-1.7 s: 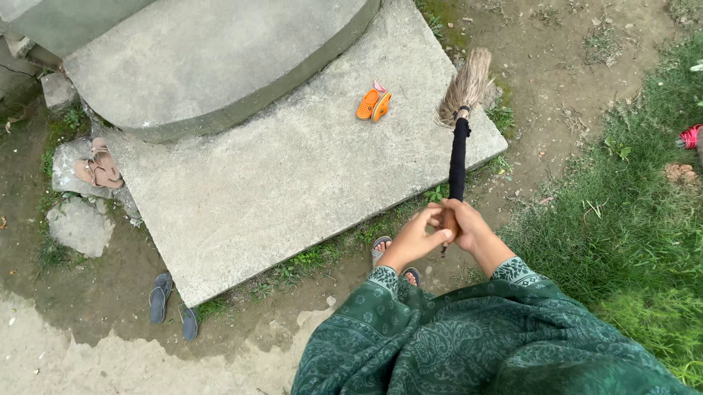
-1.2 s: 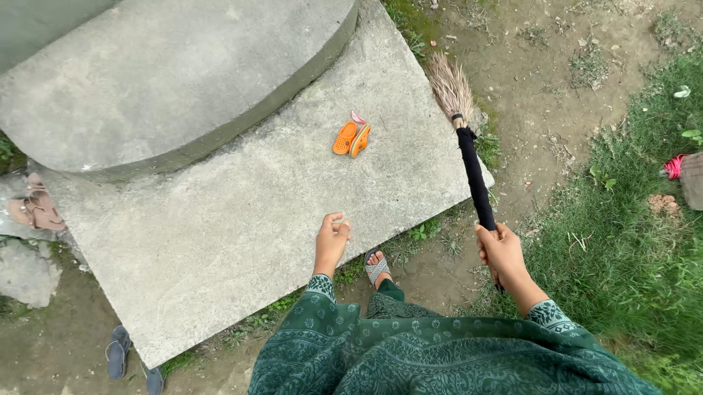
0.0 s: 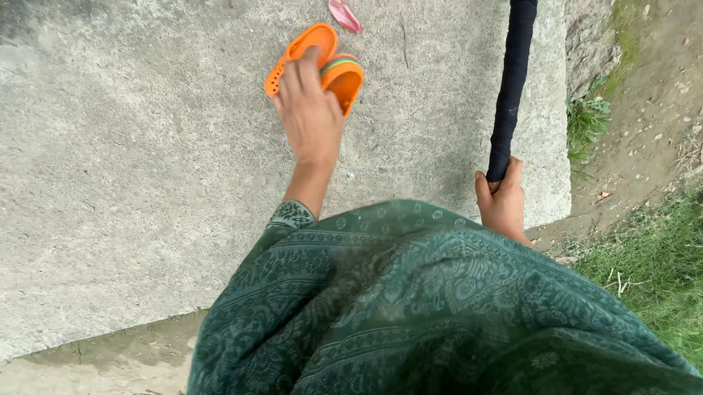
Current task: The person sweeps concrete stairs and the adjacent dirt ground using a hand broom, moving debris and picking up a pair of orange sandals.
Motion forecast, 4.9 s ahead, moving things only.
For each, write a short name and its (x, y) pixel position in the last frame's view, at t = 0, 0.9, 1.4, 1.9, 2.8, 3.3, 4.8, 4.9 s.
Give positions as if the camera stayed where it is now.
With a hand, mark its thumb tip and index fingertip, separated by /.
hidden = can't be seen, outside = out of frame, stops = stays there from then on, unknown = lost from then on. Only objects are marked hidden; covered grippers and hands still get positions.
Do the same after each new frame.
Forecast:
hand broom with black handle: (516, 55) (536, 82) (375, 139) (317, 82) (432, 154) (309, 263) outside outside
pair of orange sandals: (316, 69) (287, 84) outside outside outside outside outside outside
small pink scrap of debris: (345, 15) (345, 15) (345, 15) (345, 15) outside outside stops
left hand: (327, 93)/(316, 45) (309, 120)/(294, 97) (77, 245)/(93, 239) outside/(20, 310) outside/(9, 335) outside/(28, 332) outside outside
right hand: (479, 175)/(501, 161) (513, 196)/(528, 185) (475, 335)/(475, 299) (405, 200)/(403, 169) (489, 276)/(487, 240) outside/(407, 353) (694, 331)/(690, 303) outside

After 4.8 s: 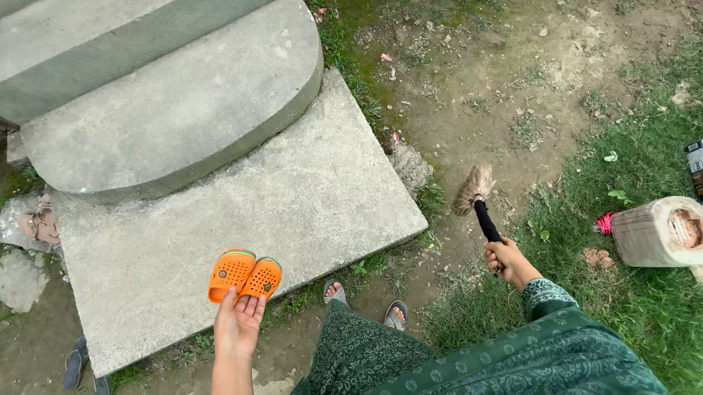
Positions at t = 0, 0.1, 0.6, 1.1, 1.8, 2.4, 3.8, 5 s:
hand broom with black handle: (481, 211) (480, 200) (328, 231) (428, 152) (386, 136) (355, 172) (359, 77) (360, 74)
pair of orange sandals: (245, 276) (245, 281) (234, 266) (256, 239) (315, 219) (343, 207) (351, 153) (360, 157)
left hand: (231, 290)/(240, 284) (232, 293)/(240, 288) (221, 277)/(230, 272) (245, 250)/(255, 247) (309, 229)/(315, 230) (343, 219)/(345, 218) (355, 160)/(357, 162) (365, 160)/(366, 166)
right hand: (485, 245)/(492, 239) (482, 236)/(490, 228) (373, 245)/(372, 238) (430, 181)/(445, 171) (421, 138)/(419, 139) (394, 159)/(386, 158) (382, 83)/(386, 85) (394, 73)/(393, 75)

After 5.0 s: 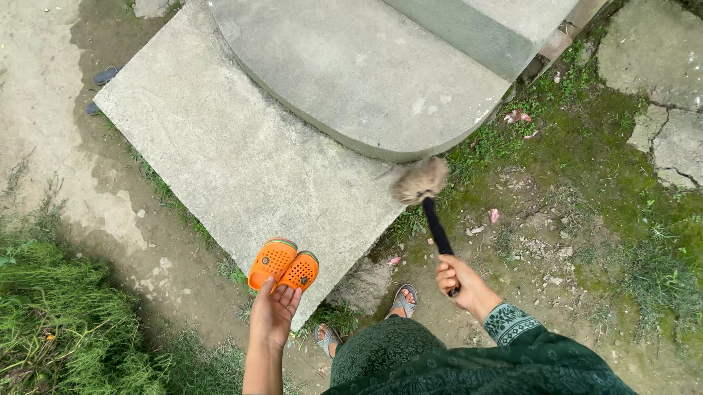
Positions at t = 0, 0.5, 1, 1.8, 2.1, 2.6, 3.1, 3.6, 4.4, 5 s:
hand broom with black handle: (431, 213) (429, 206) (475, 207) (354, 210) (313, 245) (228, 255) (299, 153) (319, 168) (258, 322) (368, 197)
pair of orange sandals: (283, 267) (292, 269) (267, 306) outside outside (313, 294) (395, 204) (413, 185) (459, 160) (459, 160)
left hand: (270, 279)/(279, 275) (278, 281)/(286, 278) (259, 317)/(266, 311) outside outside (308, 296)/(314, 293) (395, 208)/(396, 207) (412, 193)/(410, 190) (240, 362)/(238, 349) outside
right hand: (444, 258)/(445, 257) (446, 245)/(454, 237) (468, 253)/(480, 240) (378, 261)/(388, 241) (343, 278)/(348, 264) (318, 284)/(305, 260) (375, 209)/(367, 185) (390, 212)/(381, 191) (333, 309)/(321, 289) (386, 219)/(395, 208)

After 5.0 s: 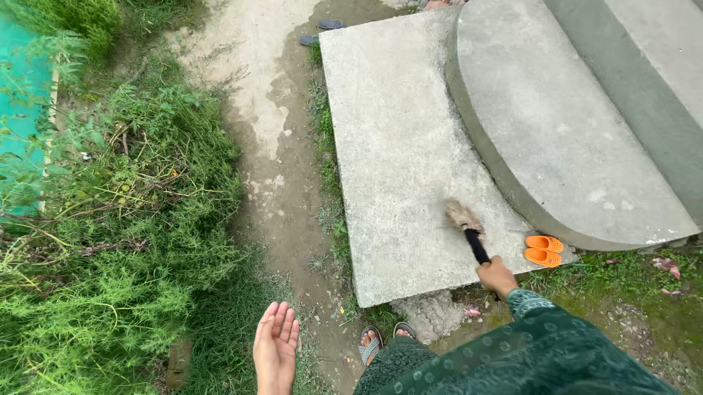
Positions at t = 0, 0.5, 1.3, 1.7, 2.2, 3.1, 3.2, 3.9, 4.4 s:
hand broom with black handle: (472, 237) (370, 245) (341, 194) (376, 150) (387, 140) (400, 111) (389, 97) (417, 81) (384, 26)
left hand: (267, 317)/(273, 303) (276, 276)/(283, 263) (215, 220)/(228, 215) (222, 166)/(235, 165) (243, 113)/(255, 116) (270, 35)/(279, 41) (270, 32)/(279, 39) (294, 2)/(303, 8) outside
right hand: (478, 263)/(488, 261) (424, 276)/(425, 270) (364, 224)/(370, 226) (386, 184)/(389, 190) (376, 160)/(383, 170) (390, 121)/(393, 131) (375, 112)/(381, 120) (396, 92)/(397, 102) (370, 41)/(376, 48)

